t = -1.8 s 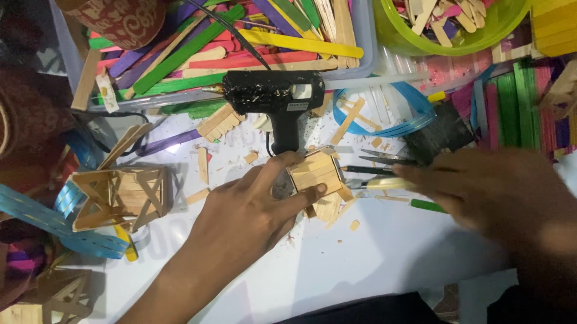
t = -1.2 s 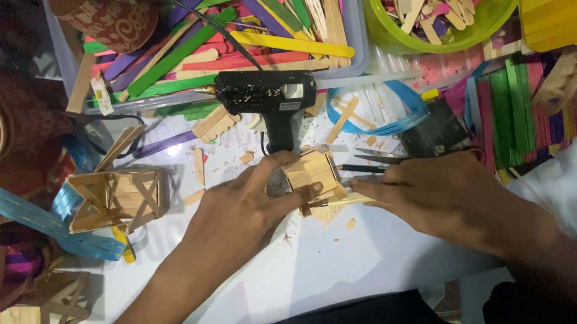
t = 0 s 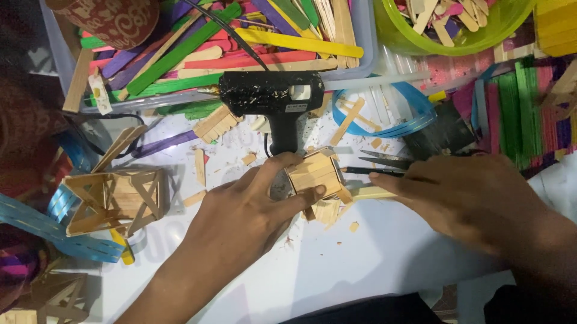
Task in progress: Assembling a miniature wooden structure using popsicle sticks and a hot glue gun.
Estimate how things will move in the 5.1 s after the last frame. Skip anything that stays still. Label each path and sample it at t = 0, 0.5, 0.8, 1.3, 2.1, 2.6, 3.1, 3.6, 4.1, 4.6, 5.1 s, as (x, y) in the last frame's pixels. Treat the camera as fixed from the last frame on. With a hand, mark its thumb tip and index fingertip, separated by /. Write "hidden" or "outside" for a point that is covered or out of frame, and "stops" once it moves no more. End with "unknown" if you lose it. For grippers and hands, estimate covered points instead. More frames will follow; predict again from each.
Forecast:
small popsicle-stick table frame with four legs: (316, 179) (315, 179) (306, 186) (324, 225) (396, 229) (393, 188) (400, 203) (369, 215) (355, 229) (195, 235) (213, 263)
pale yellow utility knife: (374, 193) (401, 183) (423, 188) (396, 178) stops
left hand: (295, 203)/(314, 195) (299, 202)/(311, 198) (300, 225)/(317, 195) (298, 249)/(321, 238) (346, 229)/(351, 204) (367, 226)/(366, 207) (360, 227)/(355, 195) (342, 220)/(329, 192) (340, 232)/(321, 204) (238, 246)/(167, 216) (214, 235)/(203, 227)
right hand: (415, 191)/(374, 177) (435, 199)/(404, 170) (450, 198)/(416, 170) (348, 269)/(371, 224) (427, 221)/(412, 186) (439, 219)/(441, 193) (474, 158)/(450, 154) (398, 220)/(397, 185) (394, 234)/(380, 211) (433, 139)/(425, 118) (432, 146)/(461, 95)

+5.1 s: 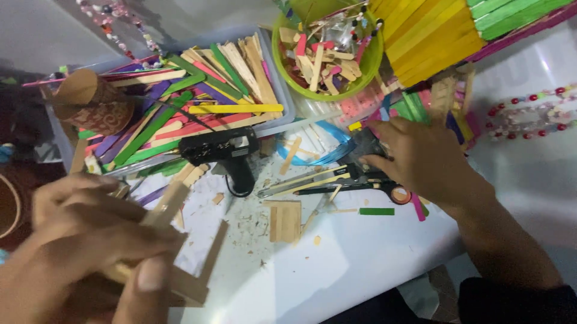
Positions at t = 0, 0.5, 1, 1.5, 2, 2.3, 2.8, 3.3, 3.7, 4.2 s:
small popsicle-stick table frame with four legs: (171, 257) (235, 236) (227, 229) (194, 212) (221, 203) (213, 197) (227, 207) (213, 184) (255, 205) (262, 219)
black sandpaper piece: (366, 147) (437, 146) (282, 258) (303, 253) (259, 223) (269, 239) (262, 217) (263, 227) (319, 171) (300, 264)
left hand: (169, 237)/(165, 237) (266, 286)/(219, 169) (273, 283)/(206, 203) (241, 244)/(133, 192) (281, 246)/(205, 185) (254, 240)/(169, 184) (278, 258)/(206, 188) (251, 229)/(177, 176) (292, 233)/(229, 173) (259, 273)/(275, 176)
right hand: (364, 163)/(372, 122) (465, 163)/(439, 124) (328, 291)/(270, 262) (328, 274)/(288, 257) (311, 269)/(246, 215) (320, 257)/(259, 237) (308, 245)/(256, 205) (300, 235)/(255, 217) (355, 170)/(336, 155) (299, 274)/(271, 271)

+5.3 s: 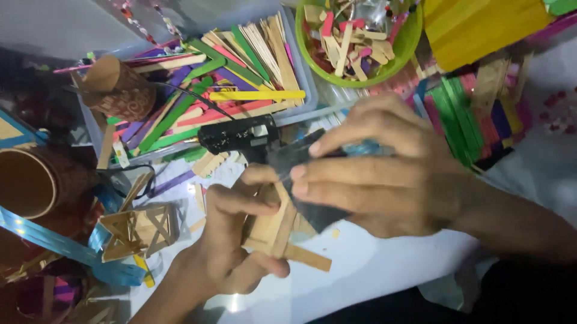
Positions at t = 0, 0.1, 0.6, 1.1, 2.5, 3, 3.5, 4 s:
small popsicle-stick table frame with four legs: (278, 227) (264, 223) (282, 200) (253, 224) (267, 224) (278, 227) (276, 200) (279, 203)
black sandpaper piece: (311, 180) (300, 230) (288, 246) (294, 229) (291, 197) (312, 182) (307, 252) (304, 252)
left hand: (281, 261)/(263, 210) (282, 259)/(266, 208) (285, 255)/(270, 215) (278, 264)/(254, 209) (292, 254)/(260, 207) (297, 269)/(269, 214) (281, 247)/(270, 208) (284, 261)/(272, 213)
right hand: (315, 196)/(298, 188) (294, 252)/(286, 243) (300, 272)/(274, 272) (304, 255)/(281, 239) (311, 208)/(290, 212) (338, 220)/(299, 186) (347, 286)/(292, 257) (342, 299)/(290, 269)

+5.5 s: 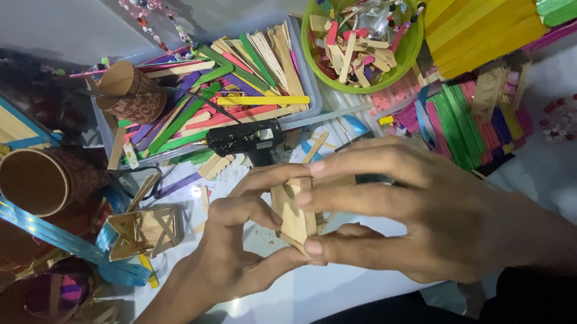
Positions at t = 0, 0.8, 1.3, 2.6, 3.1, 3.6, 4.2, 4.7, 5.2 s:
small popsicle-stick table frame with four legs: (298, 214) (305, 214) (310, 194) (310, 205) (315, 203) (258, 201) (86, 248) (281, 273) (305, 237)
left hand: (315, 251)/(270, 222) (332, 250)/(295, 210) (312, 237)/(280, 168) (314, 251)/(263, 172) (308, 241)/(276, 171) (254, 239)/(201, 167) (38, 204)/(22, 203) (266, 295)/(283, 237) (306, 268)/(291, 223)
right hand: (324, 260)/(304, 225) (333, 223)/(319, 178) (341, 245)/(312, 140) (392, 170)/(381, 177) (357, 235)/(347, 222) (375, 227)/(351, 165) (333, 177)/(327, 163) (279, 41)/(279, 44) (234, 54)/(249, 45)

